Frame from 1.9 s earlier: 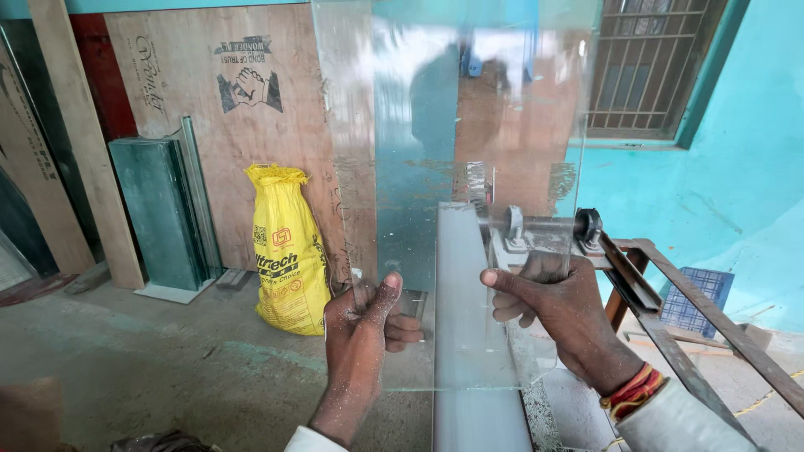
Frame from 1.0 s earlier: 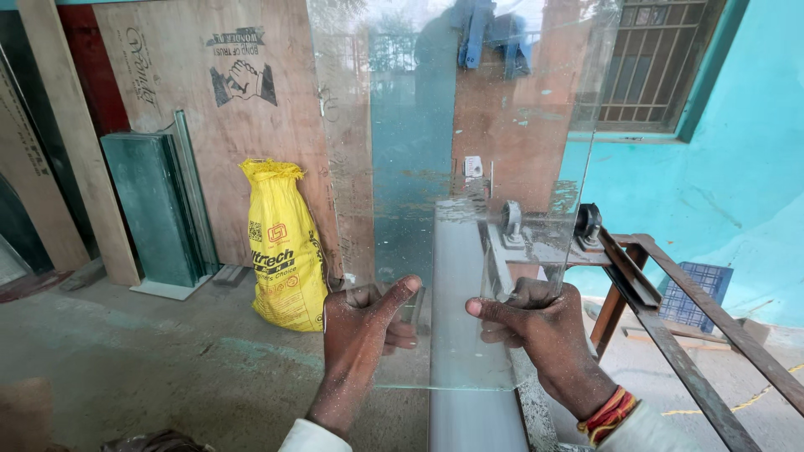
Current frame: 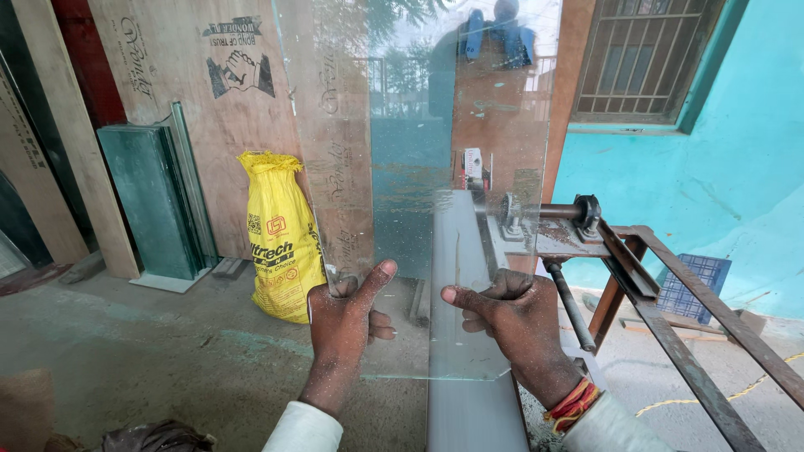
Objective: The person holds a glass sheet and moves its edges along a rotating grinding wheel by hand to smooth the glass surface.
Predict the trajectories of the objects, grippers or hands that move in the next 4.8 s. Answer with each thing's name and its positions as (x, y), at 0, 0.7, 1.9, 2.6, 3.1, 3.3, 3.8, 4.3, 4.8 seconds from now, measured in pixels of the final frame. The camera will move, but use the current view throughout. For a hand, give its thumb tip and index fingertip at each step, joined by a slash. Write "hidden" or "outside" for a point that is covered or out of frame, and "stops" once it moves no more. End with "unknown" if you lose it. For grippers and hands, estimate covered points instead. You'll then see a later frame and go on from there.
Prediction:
clear glass sheet: (421, 186) (439, 184) (452, 185) (455, 186) (462, 190) (465, 192) stops
left hand: (392, 268)/(376, 289) (405, 266)/(383, 281) (413, 266)/(389, 282) (414, 264)/(382, 276) (418, 263)/(383, 274) (420, 265)/(392, 270) (425, 263)/(408, 294) (424, 259)/(400, 284) (422, 262)/(400, 286)
right hand: (450, 296)/(473, 314) (460, 296)/(484, 314) (470, 297)/(497, 316) (472, 296)/(501, 316) (474, 297)/(505, 317) stops

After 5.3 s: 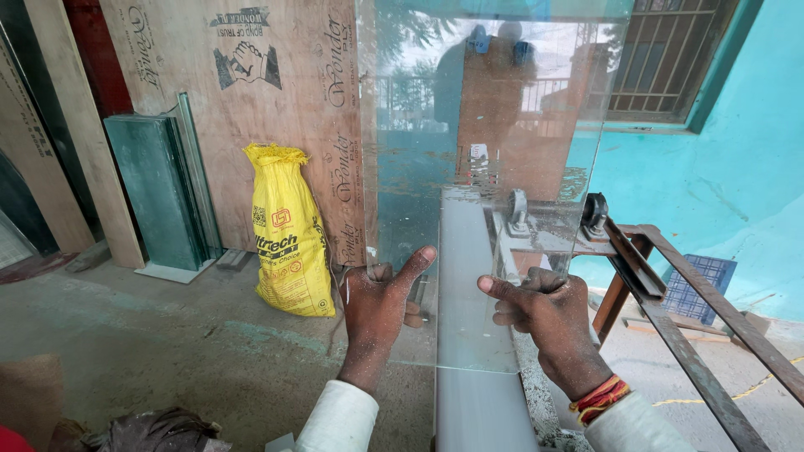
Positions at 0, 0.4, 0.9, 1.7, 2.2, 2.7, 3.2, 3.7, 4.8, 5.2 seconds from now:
clear glass sheet: (477, 183) (478, 184) (484, 185) (495, 175) (501, 178) (492, 171) (509, 171) (524, 170) (549, 167) (542, 173)
left hand: (429, 254)/(414, 276) (433, 253)/(407, 274) (438, 253)/(424, 285) (445, 258)/(425, 282) (451, 256)/(434, 288) (448, 254)/(431, 280) (458, 256)/(447, 280) (464, 254)/(454, 284) (473, 256)/(460, 294) (473, 252)/(458, 289)
right hand: (487, 286)/(510, 303) (489, 286)/(521, 306) (494, 285)/(526, 305) (500, 293)/(528, 314) (505, 288)/(530, 307) (506, 286)/(528, 302) (520, 286)/(541, 301) (529, 286)/(550, 299) (549, 282)/(570, 295) (548, 279)/(569, 289)

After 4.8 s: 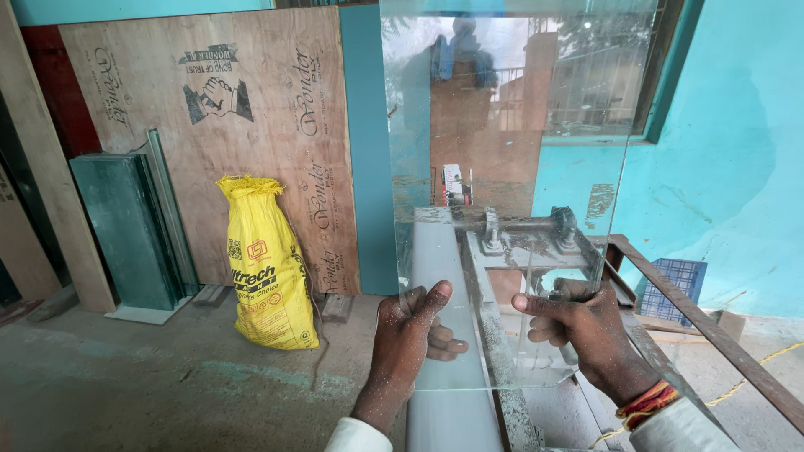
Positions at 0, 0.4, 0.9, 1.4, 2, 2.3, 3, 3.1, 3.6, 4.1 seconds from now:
clear glass sheet: (510, 192) (505, 198) (508, 199) (503, 199) (496, 202) (497, 202) (502, 201) (499, 201) (496, 200) (492, 201)
right hand: (521, 303)/(542, 314) (520, 300)/(541, 309) (521, 300)/(543, 306) (518, 298)/(538, 300) (516, 295)/(531, 294) (517, 296)/(528, 291) (522, 297)/(535, 300) stops

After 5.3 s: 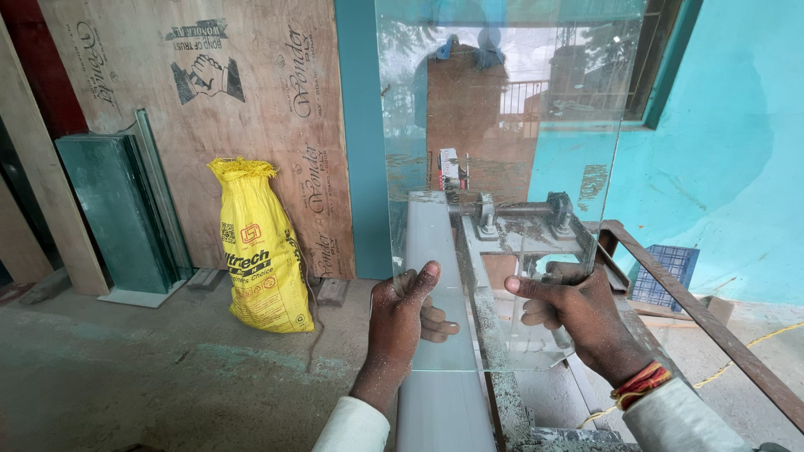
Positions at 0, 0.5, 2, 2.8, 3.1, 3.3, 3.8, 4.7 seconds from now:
clear glass sheet: (499, 185) (501, 183) (475, 182) (451, 182) (445, 182) (440, 183) (408, 186) (456, 180)
left hand: (434, 264)/(425, 300) (436, 263)/(425, 302) (417, 262)/(418, 294) (398, 263)/(408, 284) (393, 263)/(401, 285) (386, 265)/(387, 280) (358, 269)/(363, 286) (393, 271)/(401, 293)
right hand: (513, 286)/(532, 286) (514, 283)/(534, 285) (495, 282)/(518, 293) (476, 283)/(512, 300) (470, 287)/(500, 302) (462, 287)/(494, 303) (435, 289)/(460, 306) (472, 293)/(510, 313)

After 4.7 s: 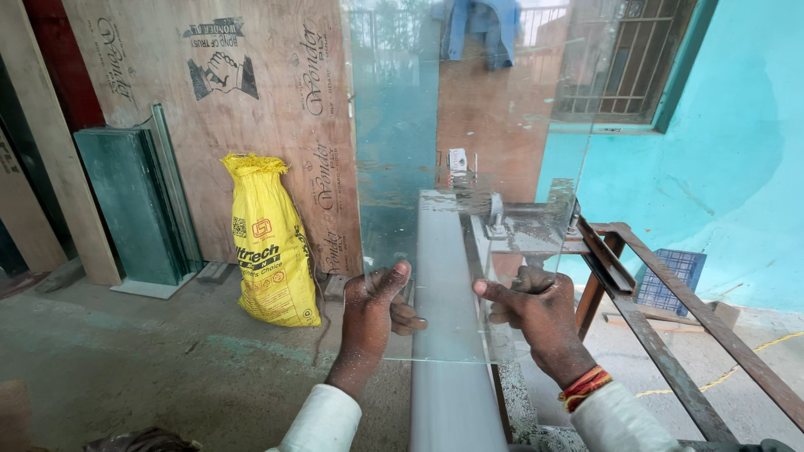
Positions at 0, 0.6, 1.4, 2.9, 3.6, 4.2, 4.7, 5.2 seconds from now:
clear glass sheet: (467, 176) (534, 180) (496, 186) (446, 190) (508, 202) (521, 203) (470, 195) (427, 194)
left hand: (404, 264)/(410, 287) (452, 261)/(437, 300) (435, 254)/(433, 281) (383, 263)/(386, 277) (431, 260)/(435, 283) (453, 245)/(450, 268) (408, 244)/(412, 262) (368, 251)/(371, 267)
right hand: (481, 288)/(519, 309) (529, 291)/(565, 314) (507, 283)/(530, 299) (461, 284)/(484, 298) (512, 284)/(551, 307) (529, 272)/(573, 295) (487, 271)/(525, 291) (446, 278)/(462, 283)

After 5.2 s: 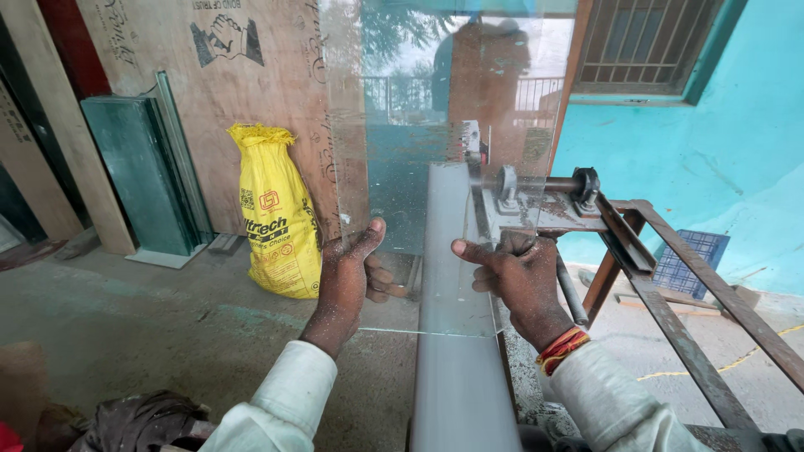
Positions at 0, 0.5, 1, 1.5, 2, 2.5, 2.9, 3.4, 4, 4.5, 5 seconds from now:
clear glass sheet: (442, 163) (468, 164) (529, 165) (479, 154) (486, 154) (531, 155) (450, 154) (443, 150) (538, 153) (553, 152) (492, 148)
left hand: (380, 223)/(382, 240) (402, 222)/(404, 240) (457, 218)/(456, 251) (403, 228)/(411, 240) (408, 227)/(414, 248) (455, 223)/(455, 253) (390, 230)/(394, 244) (377, 226)/(379, 248) (449, 230)/(444, 267) (462, 230)/(461, 258) (416, 237)/(423, 258)
right hand: (460, 252)/(477, 258) (487, 247)/(507, 262) (537, 245)/(556, 264) (491, 254)/(516, 268) (491, 255)/(528, 276) (538, 255)/(575, 274) (475, 251)/(518, 271) (463, 256)/(498, 279) (537, 262)/(578, 289) (553, 266)/(601, 289) (507, 261)/(548, 285)

